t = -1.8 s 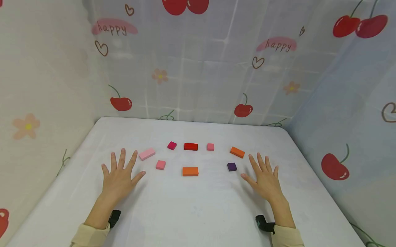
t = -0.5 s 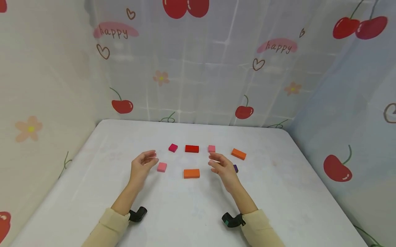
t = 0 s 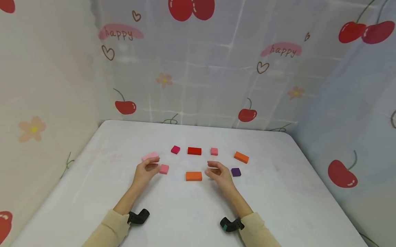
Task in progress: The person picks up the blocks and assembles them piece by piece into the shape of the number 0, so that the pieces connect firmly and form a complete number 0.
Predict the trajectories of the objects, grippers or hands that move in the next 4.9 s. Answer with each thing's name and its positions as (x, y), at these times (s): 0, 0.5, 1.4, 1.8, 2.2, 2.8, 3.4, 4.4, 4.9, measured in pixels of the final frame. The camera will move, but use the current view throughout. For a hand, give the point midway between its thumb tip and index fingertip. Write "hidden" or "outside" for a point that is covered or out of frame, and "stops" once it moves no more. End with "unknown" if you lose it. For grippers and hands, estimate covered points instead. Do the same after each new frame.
small pink square block: (164, 169) (164, 169) (165, 172) (168, 180) (171, 190) (173, 193) stops
long orange block: (194, 176) (194, 176) (194, 179) (194, 185) (193, 193) (190, 198) stops
left hand: (161, 163) (164, 167) (164, 172) (167, 181) (171, 191) (172, 195) (174, 196) unknown
right hand: (208, 167) (204, 174) (201, 180) (201, 185) (200, 194) (198, 200) (197, 201) (197, 200) (212, 183)

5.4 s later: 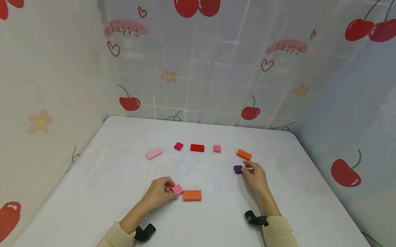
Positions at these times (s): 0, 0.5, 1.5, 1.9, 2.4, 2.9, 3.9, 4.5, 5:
small purple square block: (238, 169) (237, 169) (222, 179) (215, 183) (209, 187) (207, 187) stops
right hand: (245, 165) (242, 168) (226, 180) (218, 184) (212, 187) (209, 188) (210, 188) (210, 189) (230, 166)

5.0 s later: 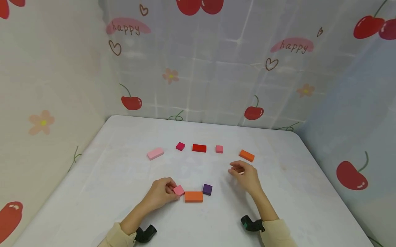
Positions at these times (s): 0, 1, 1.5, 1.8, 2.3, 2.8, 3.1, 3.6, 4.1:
long orange block: (247, 156) (244, 156) (241, 157) (237, 158) (234, 160) (231, 160) (228, 162) (222, 166) (218, 170)
right hand: (232, 167) (251, 156) (246, 157) (243, 158) (238, 159) (235, 160) (232, 161) (227, 165) (223, 169)

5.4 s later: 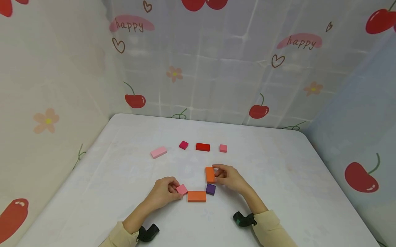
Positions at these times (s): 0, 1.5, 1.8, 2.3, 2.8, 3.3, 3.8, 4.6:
left hand: (182, 192) (183, 192) (183, 192) (183, 192) (183, 192) (183, 190) (160, 153) (159, 153)
right hand: (215, 173) (216, 174) (217, 174) (218, 178) (215, 183) stops

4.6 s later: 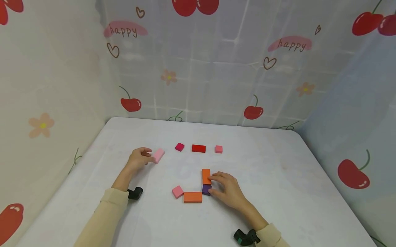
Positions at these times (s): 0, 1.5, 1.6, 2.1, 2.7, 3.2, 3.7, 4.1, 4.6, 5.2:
long light pink block: (158, 156) (162, 157) (161, 157) (165, 163) (170, 170) (172, 172) (175, 175) stops
left hand: (155, 155) (162, 156) (163, 157) (166, 163) (170, 170) (172, 172) (175, 175) (176, 176) (176, 178) (174, 170)

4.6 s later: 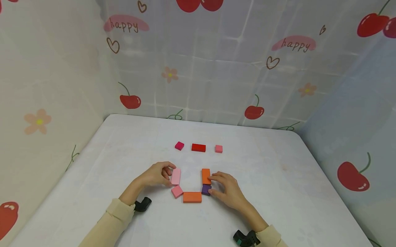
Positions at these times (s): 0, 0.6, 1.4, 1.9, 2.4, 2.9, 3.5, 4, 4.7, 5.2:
small pink square block: (219, 149) (219, 149) (219, 149) (219, 149) (219, 149) (219, 149) (218, 149) (215, 153) (207, 161) (203, 163)
left hand: (176, 177) (174, 169) (178, 180) stops

